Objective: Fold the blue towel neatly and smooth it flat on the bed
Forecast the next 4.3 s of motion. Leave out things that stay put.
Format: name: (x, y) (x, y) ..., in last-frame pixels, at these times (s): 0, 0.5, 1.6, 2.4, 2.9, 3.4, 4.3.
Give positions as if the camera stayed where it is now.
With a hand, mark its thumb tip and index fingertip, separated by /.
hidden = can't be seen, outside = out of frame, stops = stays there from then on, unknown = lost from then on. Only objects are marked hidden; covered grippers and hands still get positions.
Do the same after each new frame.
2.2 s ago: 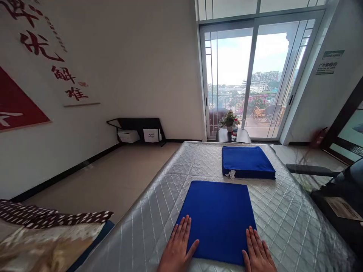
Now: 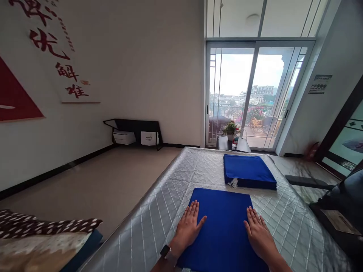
left hand: (204, 217)/(199, 202) (205, 218)/(199, 202) (231, 202)/(227, 192) (206, 196)/(203, 186) (205, 195)/(200, 187) (243, 213)/(239, 201) (207, 207)/(202, 195)
right hand: (246, 222)/(247, 209) (242, 206)/(244, 196) stops

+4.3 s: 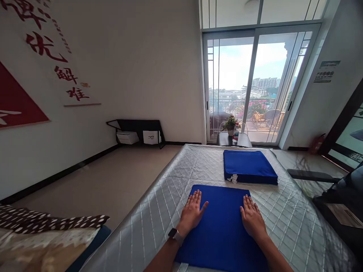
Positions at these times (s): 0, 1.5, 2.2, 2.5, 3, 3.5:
left hand: (206, 204)/(201, 192) (248, 223)/(246, 207) (201, 211)/(196, 198) (202, 211)/(196, 198) (214, 212)/(210, 198) (242, 202)/(238, 192)
right hand: (242, 209)/(244, 198) (246, 222)/(244, 207) (244, 219)/(246, 206) (243, 209)/(245, 198) (241, 200)/(243, 191) (243, 202)/(243, 191)

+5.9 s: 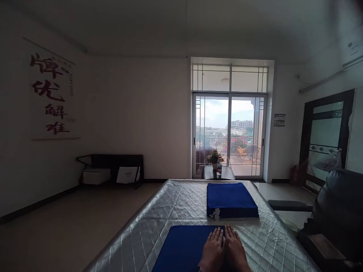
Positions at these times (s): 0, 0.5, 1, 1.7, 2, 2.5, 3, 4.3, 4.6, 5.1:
left hand: (225, 240)/(222, 232) (187, 239)/(188, 228) (180, 235)/(178, 226) (181, 238)/(175, 229) (180, 237)/(173, 227) (228, 271)/(224, 249) (204, 257)/(200, 240) (178, 251)/(172, 238) (177, 250)/(173, 234) outside/(224, 254)
right hand: (226, 243)/(224, 230) (224, 240)/(225, 228) (223, 239)/(225, 228) (223, 253)/(226, 238) (223, 253)/(226, 238) (225, 254)/(226, 239) (224, 253)/(226, 238) (226, 262)/(227, 245) (225, 268)/(228, 249) (227, 270)/(227, 251)

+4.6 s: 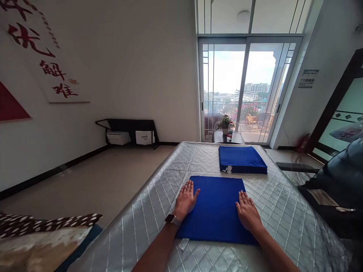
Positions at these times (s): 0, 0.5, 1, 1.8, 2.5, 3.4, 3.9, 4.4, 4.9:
left hand: (198, 191)/(194, 180) (241, 211)/(237, 196) (197, 203)/(191, 191) (207, 205)/(201, 192) (205, 217)/(200, 201) (239, 241)/(236, 215) (208, 231)/(204, 210) (193, 231)/(185, 211) (194, 233)/(185, 211)
right hand: (238, 204)/(239, 194) (238, 206)/(238, 195) (238, 205)/(239, 194) (239, 218)/(240, 205) (239, 218)/(239, 205) (241, 237)/(242, 220) (241, 238)/(243, 220) (241, 237)/(243, 220) (240, 223)/(239, 208)

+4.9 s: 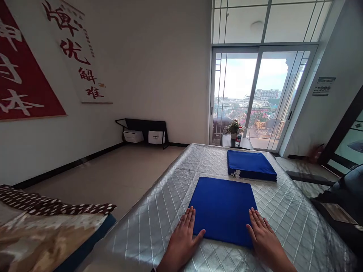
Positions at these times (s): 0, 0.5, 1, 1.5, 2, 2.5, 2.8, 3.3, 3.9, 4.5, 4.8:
left hand: (203, 231)/(195, 209) (218, 226)/(211, 206) (241, 217)/(235, 201) (206, 202)/(200, 191) (206, 202)/(199, 190) (204, 203)/(199, 191) (214, 207)/(209, 194) (249, 192)/(245, 185) (211, 183)/(205, 177) stops

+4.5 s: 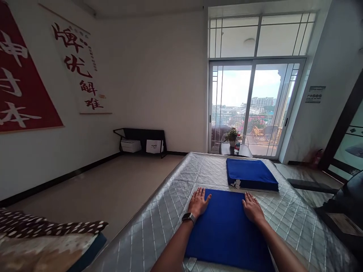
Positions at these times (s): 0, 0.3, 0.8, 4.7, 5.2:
left hand: (210, 195)/(204, 189) (210, 196)/(205, 189) (238, 201)/(232, 193) unknown

